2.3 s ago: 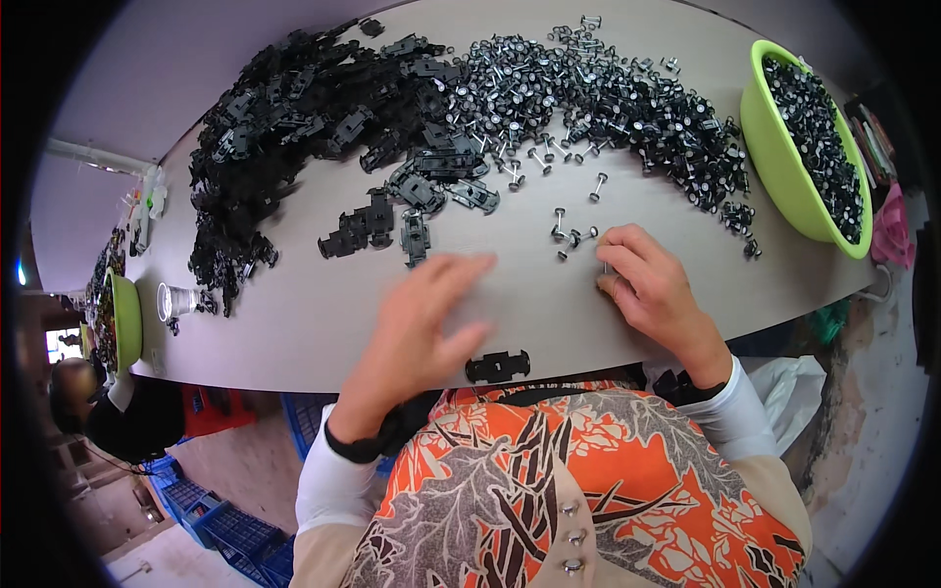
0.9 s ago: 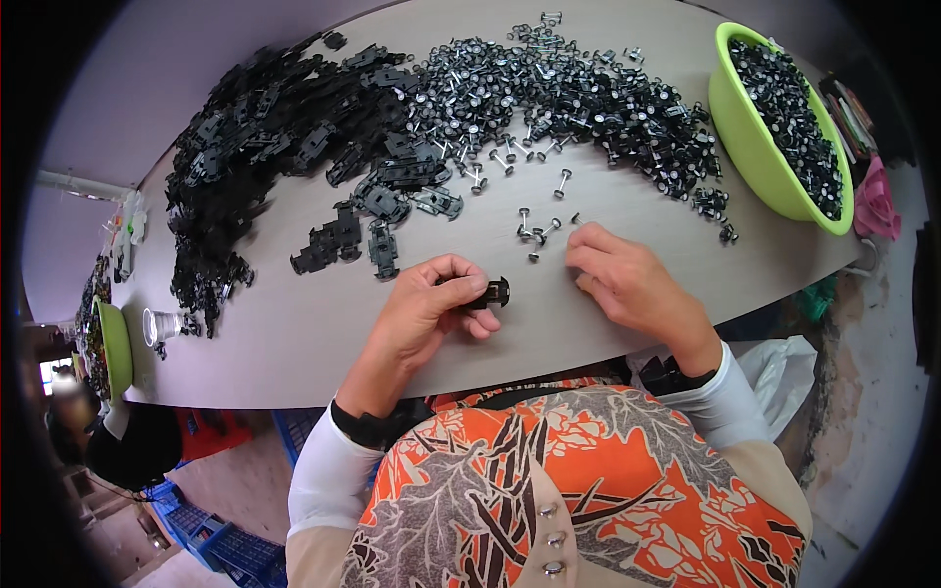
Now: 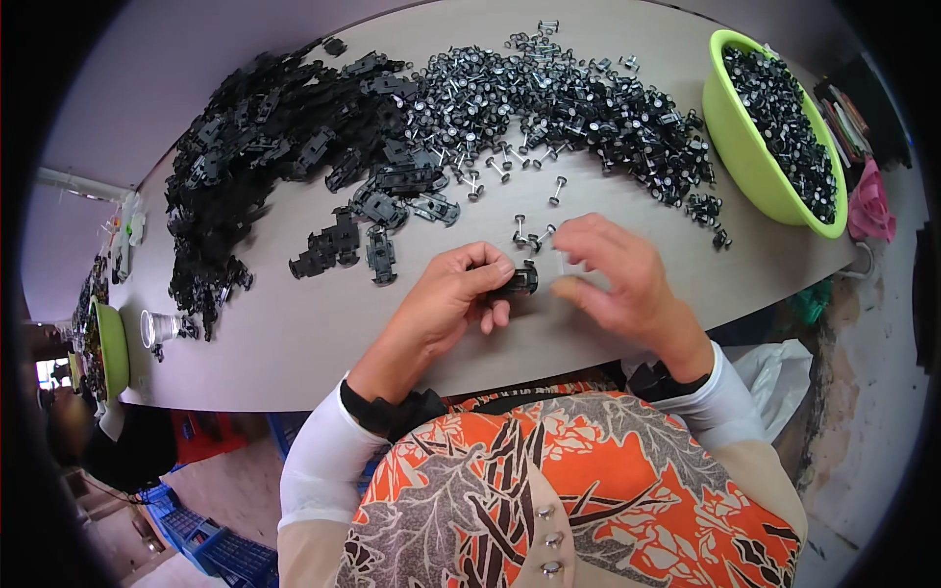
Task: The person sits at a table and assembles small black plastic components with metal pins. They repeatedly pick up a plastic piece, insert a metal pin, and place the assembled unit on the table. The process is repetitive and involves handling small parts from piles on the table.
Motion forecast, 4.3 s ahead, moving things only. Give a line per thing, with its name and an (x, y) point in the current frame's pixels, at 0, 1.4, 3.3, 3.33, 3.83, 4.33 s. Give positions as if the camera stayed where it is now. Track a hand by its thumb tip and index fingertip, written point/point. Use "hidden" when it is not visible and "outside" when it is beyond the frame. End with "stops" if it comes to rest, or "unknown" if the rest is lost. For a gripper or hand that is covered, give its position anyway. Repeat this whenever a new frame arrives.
black plastic toy car chassis: (509, 279) (503, 281) (333, 436) (327, 436) hidden hidden
black plastic toy car chassis: (381, 254) (381, 254) (381, 254) (381, 254) (378, 256) (468, 265)
metal axle pin with wheels: (562, 268) (521, 282) hidden hidden hidden hidden
metal axle pin with wheels: (541, 237) (541, 237) (542, 234) (542, 235) (579, 233) (547, 255)
small black wheeled gearbox: (720, 238) (684, 242) hidden hidden hidden hidden
left hand: (507, 261)/(508, 273) (493, 257)/(496, 273) (343, 433)/(322, 433) (335, 441)/(317, 442) (382, 263)/(353, 275) (466, 280)/(463, 257)
right hand: (562, 283)/(554, 242) (683, 244)/(685, 243) (543, 248)/(546, 223) (541, 247)/(547, 222) (573, 251)/(577, 224) (555, 275)/(548, 241)

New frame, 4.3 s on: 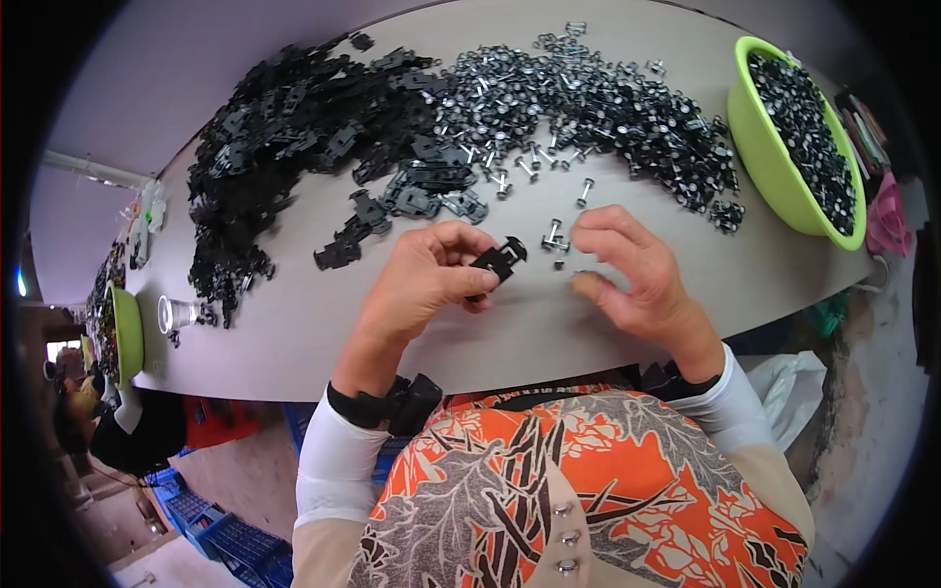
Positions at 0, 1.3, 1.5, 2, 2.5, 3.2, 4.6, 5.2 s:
black plastic toy car chassis: (496, 263) (546, 271) (543, 271) (548, 279) (547, 282) (551, 287) (354, 420) hidden
black plastic toy car chassis: (370, 210) (370, 210) (370, 210) (370, 210) (370, 210) (370, 210) (370, 210) (395, 230)
metal axle pin with wheels: (575, 256) (561, 264) (555, 268) (559, 279) (559, 281) (573, 286) hidden hidden
small black wheeled gearbox: hidden (709, 223) (701, 223) (638, 264) (628, 266) (618, 268) hidden hidden
left hand: (493, 278)/(490, 255) (541, 259)/(538, 264) (536, 259)/(535, 262) (537, 269)/(541, 269) (534, 272)/(543, 272) (521, 247)/(552, 274) (363, 429)/(338, 429) (416, 219)/(431, 186)
right hand: (581, 276)/(576, 242) (722, 226)/(719, 214) (712, 230)/(714, 219) (655, 287)/(652, 282) (641, 288)/(639, 283) (634, 278)/(629, 271) (569, 243)/(560, 212) (585, 241)/(580, 212)

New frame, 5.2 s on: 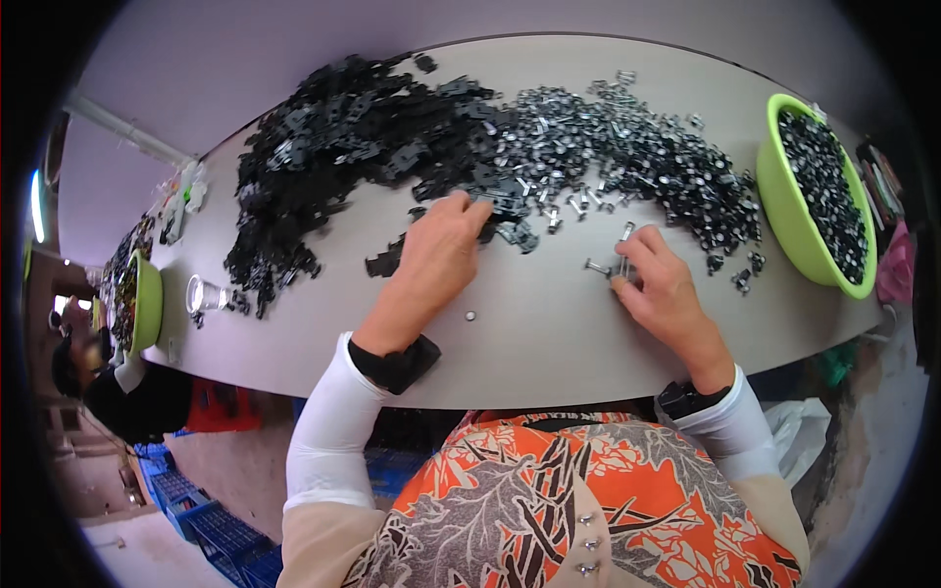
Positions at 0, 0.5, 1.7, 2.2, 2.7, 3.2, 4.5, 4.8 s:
black plastic toy car chassis: (449, 248) (469, 267) (574, 337) (576, 326) (570, 324) (576, 325) (568, 331) (529, 334)
metal axle pin with wheels: hidden (636, 286) (591, 334) (594, 327) (587, 325) (596, 328) hidden hidden
small black wheeled gearbox: (741, 278) (741, 278) (741, 278) (741, 278) (704, 300) (676, 301) (576, 329) hidden
left hand: (468, 240)/(486, 211) (445, 261)/(457, 234) (580, 310)/(583, 321) (581, 306)/(581, 309) (571, 300)/(576, 307) (575, 298)/(582, 312) (563, 315)/(561, 335) (548, 346)/(523, 342)
right hand: (621, 278)/(620, 251) (628, 303)/(634, 277) (593, 351)/(596, 329) (700, 299)/(700, 282) (704, 307)/(704, 292) (699, 325)/(698, 309) (587, 339)/(582, 336) (559, 364)/(539, 346)

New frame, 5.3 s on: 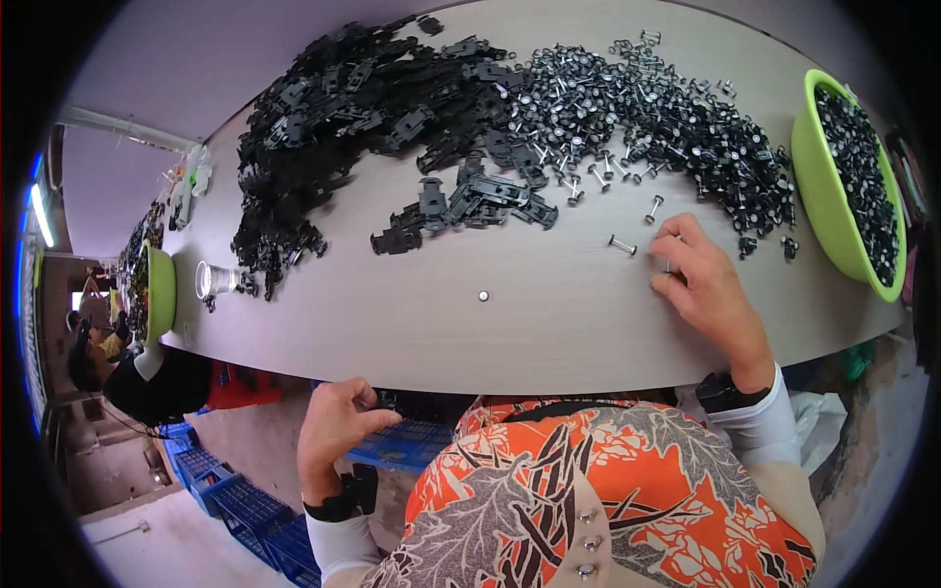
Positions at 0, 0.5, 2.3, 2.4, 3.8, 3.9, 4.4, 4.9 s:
black plastic toy car chassis: hidden hidden (622, 305) (621, 301) (608, 319) (608, 321) (502, 346) hidden
metal axle pin with wheels: (670, 259) (663, 265) (637, 307) (637, 303) hidden hidden hidden hidden
small black wheeled gearbox: (747, 245) (747, 245) (747, 245) (745, 247) (615, 318) (615, 318) hidden hidden
left hand: (385, 416)/(365, 410) (494, 190)/(494, 169) (618, 291)/(622, 294) (617, 288)/(621, 291) (605, 298)/(603, 325) (606, 303)/(599, 328) (504, 349)/(472, 342) (378, 401)/(366, 402)
right hand: (663, 280)/(661, 258) (665, 277)/(663, 256) (682, 309)/(685, 271) (716, 282)/(718, 255) (624, 339)/(622, 332) (619, 342)/(616, 334) (715, 286)/(713, 268) (728, 242)/(731, 227)

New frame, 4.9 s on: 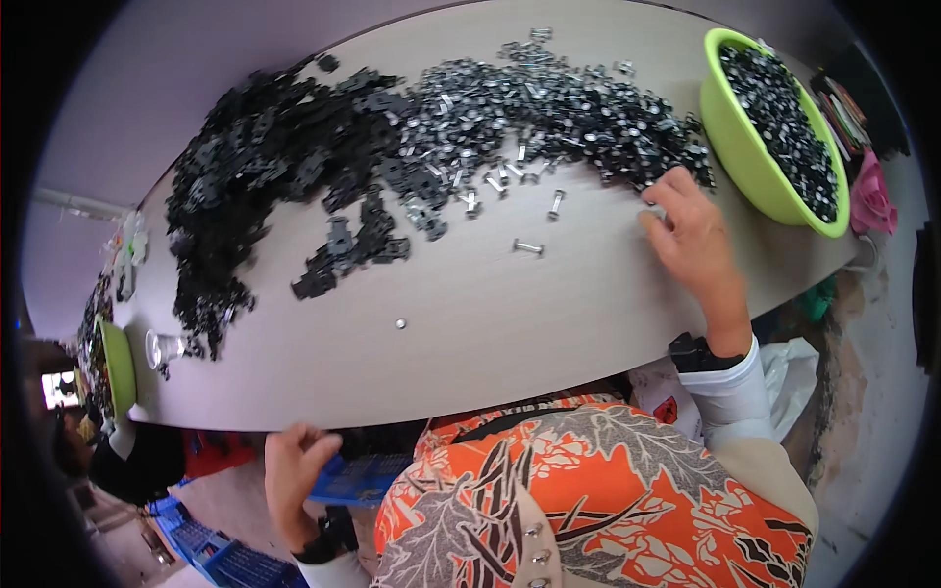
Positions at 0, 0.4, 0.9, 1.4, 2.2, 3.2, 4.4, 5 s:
black plastic toy car chassis: hidden hidden (479, 252) (530, 293) (536, 318) (526, 312) (340, 448) hidden
metal axle pin with wheels: (556, 204) (562, 218) (565, 250) (548, 287) (550, 317) hidden hidden hidden
metal axle pin with wheels: (528, 247) (528, 247) (528, 247) (528, 247) (528, 247) (528, 247) hidden (550, 268)
small black wheeled gearbox: hidden hidden (678, 220) (678, 220) hidden (532, 307) hidden hidden
left hand: (331, 440)/(320, 443) (373, 237)/(363, 226) (475, 250)/(473, 245) (530, 292)/(526, 289) (537, 307)/(535, 311) (513, 297)/(524, 312) (345, 458)/(331, 459) (406, 258)/(407, 234)
right hand: (647, 221)/(647, 206) (563, 223)/(558, 211) (572, 269)/(562, 235) (556, 303)/(545, 270) (659, 250)/(658, 230) (550, 320)/(546, 314) (548, 256)/(534, 250) (560, 277)/(558, 263)

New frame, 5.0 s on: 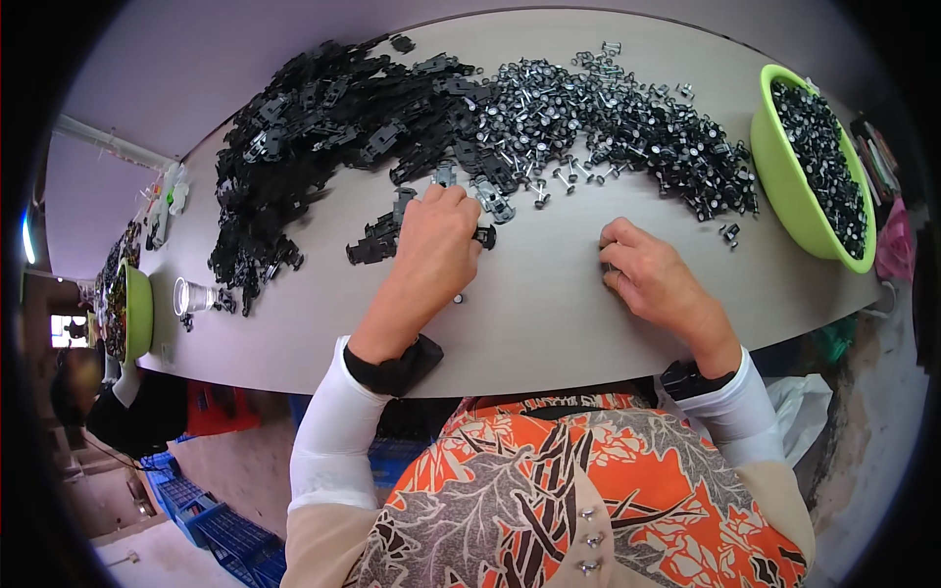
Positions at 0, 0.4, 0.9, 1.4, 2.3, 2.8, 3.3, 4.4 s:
black plastic toy car chassis: (476, 235) (552, 273) (591, 293) (596, 297) (570, 301) (603, 307) (601, 295) (558, 313)
metal axle pin with wheels: (604, 266) (592, 277) (601, 293) (612, 300) (580, 302) hidden hidden hidden
small black wheeled gearbox: (729, 234) (729, 234) (729, 234) (729, 234) (717, 246) (639, 310) (641, 287) hidden
left hand: (466, 240)/(470, 217) (565, 281)/(551, 266) (590, 278)/(585, 285) (591, 267)/(592, 287) (566, 271)/(573, 281) (625, 315)/(623, 300) (590, 285)/(607, 275) (574, 327)/(548, 328)
right hand: (610, 277)/(611, 263) (598, 295)/(591, 257) (596, 310)/(598, 269) (607, 315)/(616, 281) (725, 261)/(722, 254) (645, 318)/(639, 311) (647, 297)/(649, 289) (576, 334)/(561, 308)

